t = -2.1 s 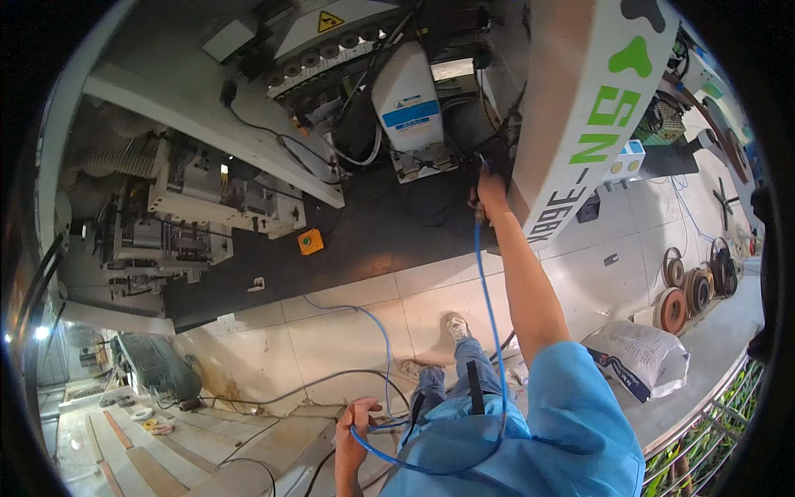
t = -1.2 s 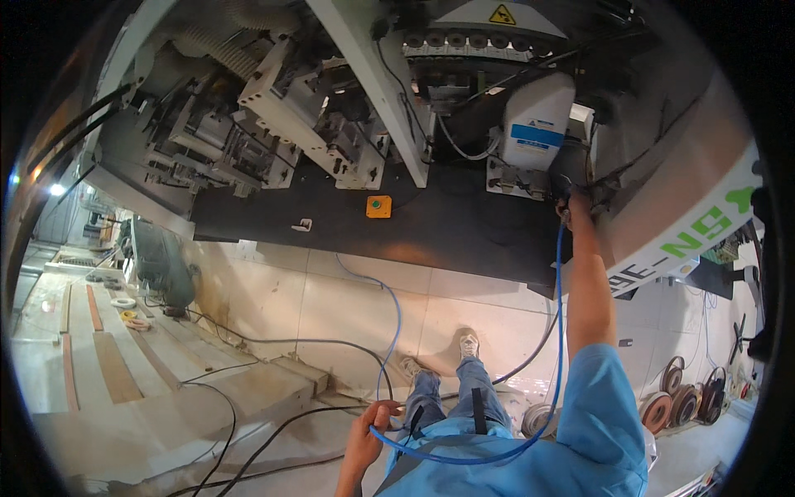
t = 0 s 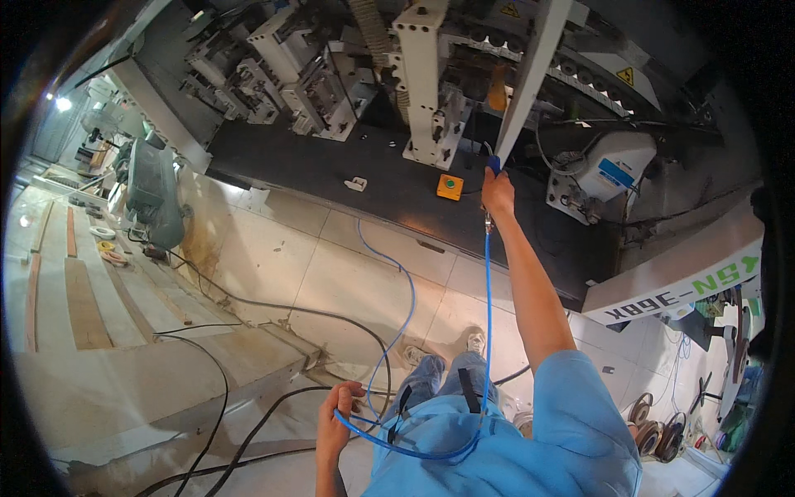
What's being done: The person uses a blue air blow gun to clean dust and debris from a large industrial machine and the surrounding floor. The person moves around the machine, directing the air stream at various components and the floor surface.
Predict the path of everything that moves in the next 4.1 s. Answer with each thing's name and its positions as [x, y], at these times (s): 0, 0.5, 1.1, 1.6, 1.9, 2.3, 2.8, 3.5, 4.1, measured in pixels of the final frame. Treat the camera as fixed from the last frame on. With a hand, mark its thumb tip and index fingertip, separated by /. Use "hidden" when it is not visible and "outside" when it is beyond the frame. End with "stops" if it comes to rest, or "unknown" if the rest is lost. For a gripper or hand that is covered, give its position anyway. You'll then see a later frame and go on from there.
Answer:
blue air blow gun: [493, 164] [377, 180] [352, 145] [369, 148] [372, 151] [433, 191] [490, 175] [495, 150] [490, 155]
blue air hose: [479, 429] [448, 414] [387, 361] [362, 342] [343, 349] [340, 381] [395, 396] [438, 371] [437, 380]
left hand: [345, 387]/[359, 387] [284, 388]/[304, 385] [242, 326]/[263, 329] [234, 290]/[256, 298] [229, 279]/[250, 288] [241, 255]/[255, 266] [274, 269]/[292, 284] [286, 280]/[304, 294] [295, 285]/[312, 299]
right hand: [486, 167]/[494, 180] [374, 187]/[391, 187] [347, 151]/[362, 153] [362, 150]/[378, 154] [365, 156]/[382, 160] [425, 192]/[437, 204] [482, 176]/[489, 189] [490, 149]/[493, 162] [486, 154]/[485, 169]

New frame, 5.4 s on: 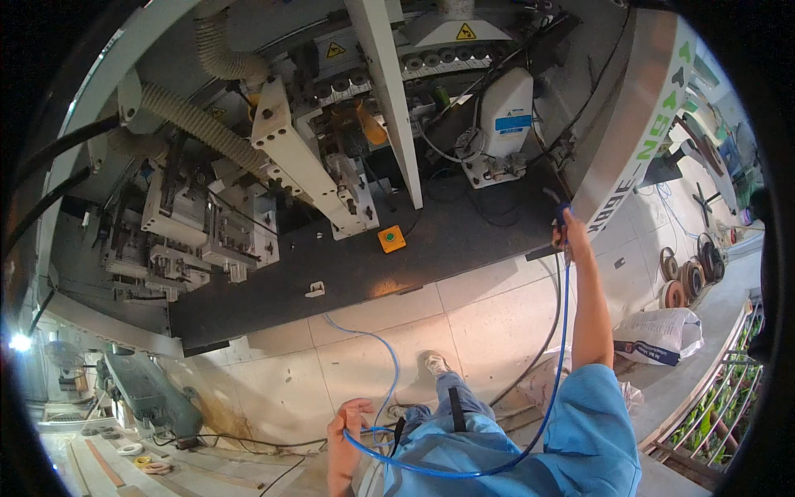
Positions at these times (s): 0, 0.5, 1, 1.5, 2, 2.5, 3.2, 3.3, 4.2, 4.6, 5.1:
blue air blow gun: [563, 212] [474, 196] [472, 165] [470, 158] [479, 149] [504, 228] [550, 177] [512, 171] [517, 119] [473, 223] [366, 189]
blue air hose: [537, 439] [508, 413] [522, 394] [517, 390] [519, 402] [485, 425] [530, 433] [547, 427] [548, 443] [526, 455] [446, 467]
left hand: [353, 408]/[368, 405] [361, 415]/[367, 412] [378, 414]/[382, 410] [385, 402]/[390, 404] [387, 400]/[392, 401] [397, 411]/[400, 407] [395, 421]/[403, 416] [401, 423]/[407, 418] [395, 444]/[401, 437] [336, 472]/[339, 463] [289, 476]/[300, 465]
right hand: [565, 208]/[560, 224] [472, 207]/[485, 204] [474, 172]/[479, 171] [477, 161]/[478, 156] [483, 156]/[488, 153] [495, 235]/[500, 243] [545, 178]/[543, 189] [508, 178]/[510, 187] [509, 128]/[514, 140] [460, 239]/[470, 236] [366, 193]/[387, 187]

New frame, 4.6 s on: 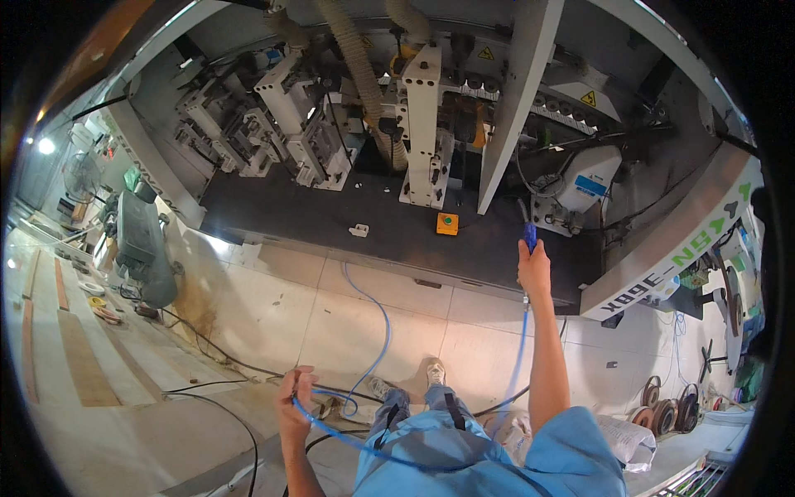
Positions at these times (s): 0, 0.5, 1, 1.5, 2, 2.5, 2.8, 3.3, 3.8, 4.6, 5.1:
blue air blow gun: [529, 235] [467, 161] [431, 165] [344, 265] [263, 216] [263, 186] [255, 185] [223, 193] [203, 184] [217, 210] [247, 175]
blue air hose: [486, 447] [415, 418] [358, 424] [298, 461] [239, 385] [199, 350] [170, 345] [154, 333] [151, 297] [146, 305] [147, 309]
left hand: [305, 377]/[311, 371] [259, 355]/[274, 353] [210, 352]/[226, 349] [141, 351]/[160, 343] [128, 323]/[145, 321] [124, 297]/[139, 297] [115, 275]/[129, 276] [110, 277]/[122, 278] [108, 278]/[120, 282] [113, 273]/[124, 277] [120, 268]/[128, 271]
right hand: [513, 241]/[521, 245] [467, 163]/[482, 170] [426, 180]/[440, 183] [341, 273]/[353, 270] [265, 228]/[273, 217] [264, 196]/[271, 191] [252, 195]/[263, 190] [220, 203]/[229, 196] [205, 191]/[210, 181] [216, 217]/[222, 212] [244, 184]/[251, 172]

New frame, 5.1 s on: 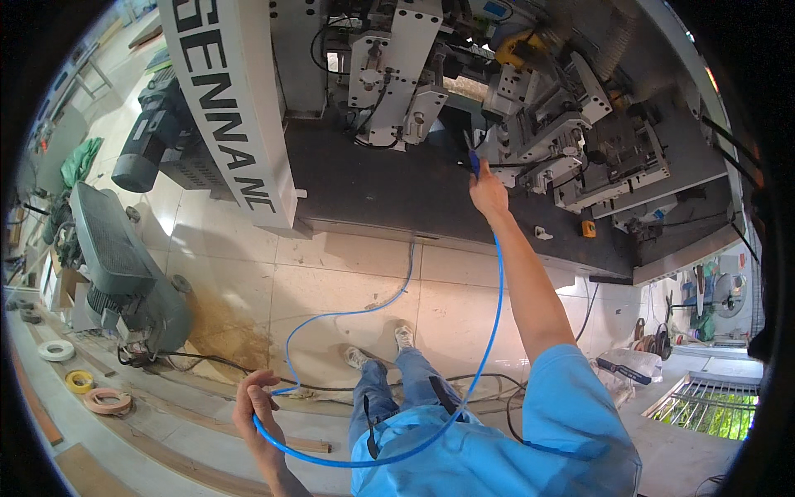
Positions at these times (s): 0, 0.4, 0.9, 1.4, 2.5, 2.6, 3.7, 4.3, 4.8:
blue air blow gun: [475, 163] [479, 177] [564, 244] [581, 209] [357, 326] [342, 326] [173, 206] [134, 129] [259, 297]
blue air hose: [445, 426] [471, 439] [491, 431] [559, 396] [442, 445] [436, 448] [184, 367] [105, 342] [65, 332]
left hand: [250, 384]/[267, 375] [273, 376]/[291, 368] [363, 337]/[368, 337] [531, 304]/[516, 308] [266, 446]/[274, 437] [252, 452]/[260, 441] [51, 349]/[68, 343] [22, 299]/[36, 289] [60, 269]/[75, 268]
right hand: [474, 176]/[483, 161] [479, 192]/[485, 181] [556, 250]/[563, 248] [574, 212]/[578, 213] [364, 331]/[377, 332] [347, 332]/[360, 328] [174, 215]/[186, 201] [134, 140]/[147, 131] [249, 302]/[259, 308]

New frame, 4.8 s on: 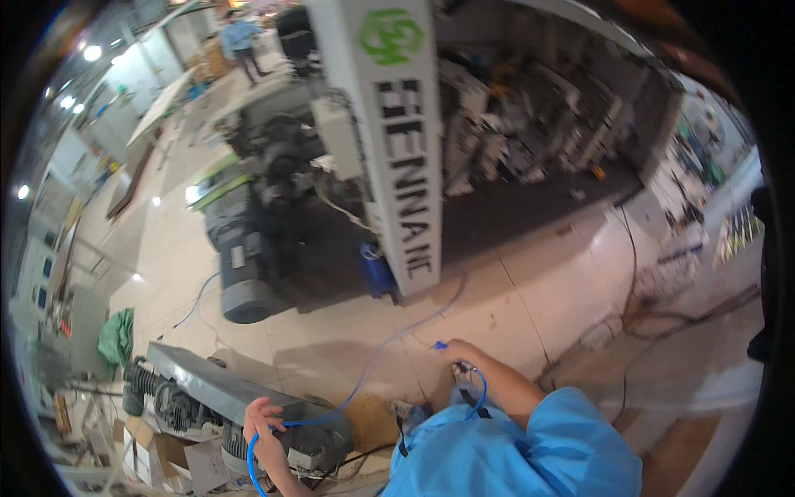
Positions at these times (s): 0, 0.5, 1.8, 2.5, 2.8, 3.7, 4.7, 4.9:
blue air blow gun: [442, 347] [554, 243] [579, 226] [608, 209] [606, 306] [661, 276] [673, 252] [681, 248]
blue air hose: [257, 485] [514, 421] [565, 285] [620, 278] [605, 292] [653, 261] [692, 238] [690, 226]
left hand: [251, 409]/[267, 401] [446, 308]/[447, 317] [542, 221]/[534, 233] [609, 215]/[599, 228] [620, 212]/[607, 224] [638, 204]/[629, 213] [673, 202]/[666, 208] [674, 198]/[669, 204]
right hand: [438, 354]/[445, 356] [554, 251]/[546, 260] [575, 228]/[573, 238] [608, 211]/[603, 223] [606, 303]/[603, 312] [660, 273]/[655, 276] [672, 249]/[670, 253] [681, 246]/[677, 248]

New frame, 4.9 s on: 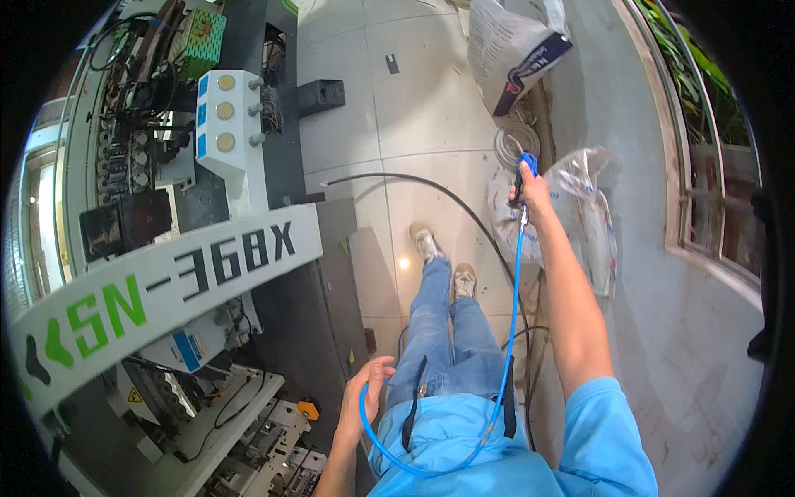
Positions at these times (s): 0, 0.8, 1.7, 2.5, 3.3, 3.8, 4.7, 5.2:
blue air blow gun: [527, 166] [454, 63] [367, 36] [364, 31] outside [220, 69] [323, 209] [394, 454]
blue air hose: [481, 445] [499, 149] [422, 66] [375, 85] [434, 29] [487, 63] [455, 236] [481, 451]
left hand: [377, 364]/[389, 363] [348, 152]/[365, 181] [374, 150]/[392, 170] [363, 160]/[378, 176] [359, 212]/[376, 224] [406, 299]/[422, 296] [436, 378]/[438, 362] [461, 463]/[447, 441]
right hand: [522, 163]/[518, 180] [451, 57]/[449, 71] [362, 36]/[362, 43] [360, 28]/[353, 36] outside [219, 75]/[239, 72] [328, 206]/[331, 188] [396, 455]/[387, 448]

